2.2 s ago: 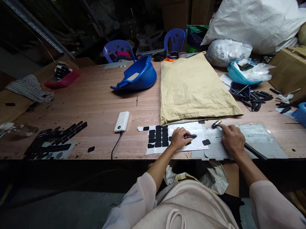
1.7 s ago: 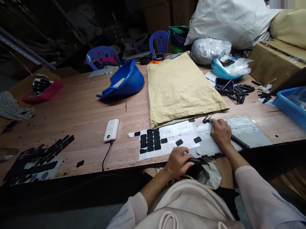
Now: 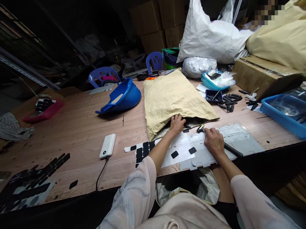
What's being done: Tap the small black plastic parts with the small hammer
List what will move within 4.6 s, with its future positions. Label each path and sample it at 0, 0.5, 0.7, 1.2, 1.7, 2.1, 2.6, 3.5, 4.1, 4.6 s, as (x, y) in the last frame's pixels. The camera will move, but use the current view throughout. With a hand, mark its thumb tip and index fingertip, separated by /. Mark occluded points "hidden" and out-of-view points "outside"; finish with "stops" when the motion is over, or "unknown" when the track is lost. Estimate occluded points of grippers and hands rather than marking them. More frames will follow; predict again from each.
small hammer with black handle: (218, 142) (219, 142) (219, 141) (202, 156) (200, 159) (204, 155) (223, 143) stops
left hand: (183, 126)/(185, 124) (179, 146)/(179, 144) (178, 150)/(178, 147) (180, 149)/(179, 146) (180, 149)/(179, 147) (180, 149)/(179, 146) (179, 150)/(178, 146) (180, 150)/(179, 144) (186, 187)/(188, 185) (188, 132)/(189, 135)
right hand: (206, 133)/(205, 129) (206, 134)/(205, 129) (207, 132)/(205, 129) (192, 147)/(186, 141) (188, 149)/(181, 143) (192, 145)/(186, 140) (210, 133)/(208, 129) stops

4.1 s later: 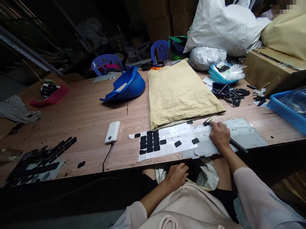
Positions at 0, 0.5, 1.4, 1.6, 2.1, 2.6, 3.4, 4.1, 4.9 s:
small hammer with black handle: (224, 136) (224, 137) (224, 137) (224, 138) (226, 137) (203, 143) (207, 144) (227, 134) (226, 134)
small black plastic part: hidden hidden hidden (203, 119) (185, 135) stops
left hand: (186, 175)/(188, 173) (192, 124)/(193, 127) (203, 120)/(205, 119) (199, 122)/(201, 120) (183, 138)/(183, 134) stops
right hand: (212, 127)/(211, 123) (212, 127)/(211, 123) (213, 128)/(211, 124) (213, 128)/(211, 124) (214, 127)/(212, 123) (192, 134)/(188, 130) (197, 134)/(193, 128) (214, 126)/(212, 122) (214, 126)/(213, 122)

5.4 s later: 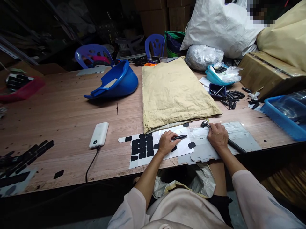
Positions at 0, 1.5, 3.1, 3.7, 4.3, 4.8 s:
left hand: (178, 139)/(178, 137) (183, 121)/(186, 122) unknown

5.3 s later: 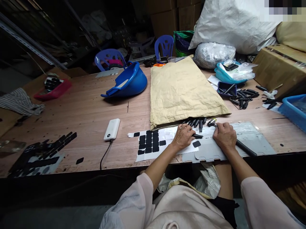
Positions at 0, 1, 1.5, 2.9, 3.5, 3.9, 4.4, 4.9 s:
small hammer with black handle: (230, 139) (210, 158) (208, 157) (217, 154) (236, 148) stops
small black plastic part: (197, 136) (186, 143) (184, 143) (184, 143) (186, 143) (196, 181) hidden hidden
small black plastic part: (194, 123) (194, 123) (194, 123) (194, 123) (194, 123) (194, 123) (194, 123) (186, 131)
left hand: (193, 137)/(195, 135) (190, 143)/(189, 139) (188, 143)/(187, 139) (187, 144)/(188, 141) (188, 143)/(187, 140) (192, 178)/(193, 173) (190, 178)/(192, 174) (185, 135)/(184, 133)
right hand: (216, 128)/(216, 125) (200, 147)/(197, 141) (198, 145)/(195, 139) (206, 143)/(204, 136) (223, 134)/(222, 131) (222, 135)/(222, 130) stops

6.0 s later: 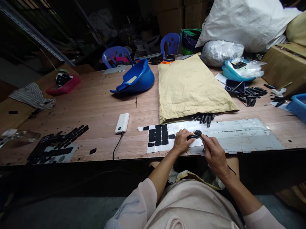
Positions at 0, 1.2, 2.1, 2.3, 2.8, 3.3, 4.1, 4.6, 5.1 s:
small hammer with black handle: (215, 153) (246, 141) (246, 142) (245, 142) (247, 141) (247, 142) (214, 152) (227, 144) (248, 140)
small black plastic part: hidden hidden (194, 118) (193, 117) (193, 134) (193, 136) (192, 137) (194, 137) (194, 136)
left hand: (194, 138)/(194, 135) (194, 138)/(193, 137) (196, 136)/(196, 134) (192, 120)/(191, 118) (189, 137)/(190, 134) (192, 138)/(191, 135) stops
right hand: (204, 143)/(199, 135) (234, 128)/(234, 124) (234, 128)/(235, 125) (234, 128)/(235, 125) (234, 129)/(235, 125) (235, 128)/(235, 124) (203, 142)/(197, 134) (218, 133)/(214, 126) (235, 128)/(235, 122)

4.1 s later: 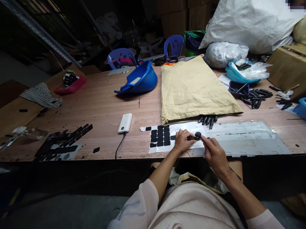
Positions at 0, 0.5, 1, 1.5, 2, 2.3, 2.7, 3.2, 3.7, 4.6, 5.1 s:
small hammer with black handle: (217, 155) (230, 147) (252, 143) (251, 143) (252, 143) (251, 143) (251, 143) (251, 144) (245, 145) (222, 154) (247, 143)
small black plastic part: (194, 138) (196, 138) (196, 137) (197, 169) hidden hidden hidden hidden hidden hidden hidden
small black plastic part: hidden hidden hidden (210, 123) (210, 123) (210, 123) (211, 123) (195, 136) stops
left hand: (195, 140)/(194, 137) (194, 141)/(194, 138) (194, 140)/(194, 137) (194, 169)/(194, 171) (193, 174)/(192, 173) (209, 148)/(207, 149) (213, 126)/(210, 125) (196, 138)/(195, 136) stops
right hand: (205, 143)/(199, 135) (220, 135)/(217, 128) (239, 130)/(238, 125) (238, 130)/(239, 126) (239, 129)/(239, 126) (239, 130)/(239, 126) (238, 131)/(238, 127) (239, 129)/(240, 126) (233, 131)/(231, 129) (209, 141)/(206, 135) (231, 128)/(230, 125)

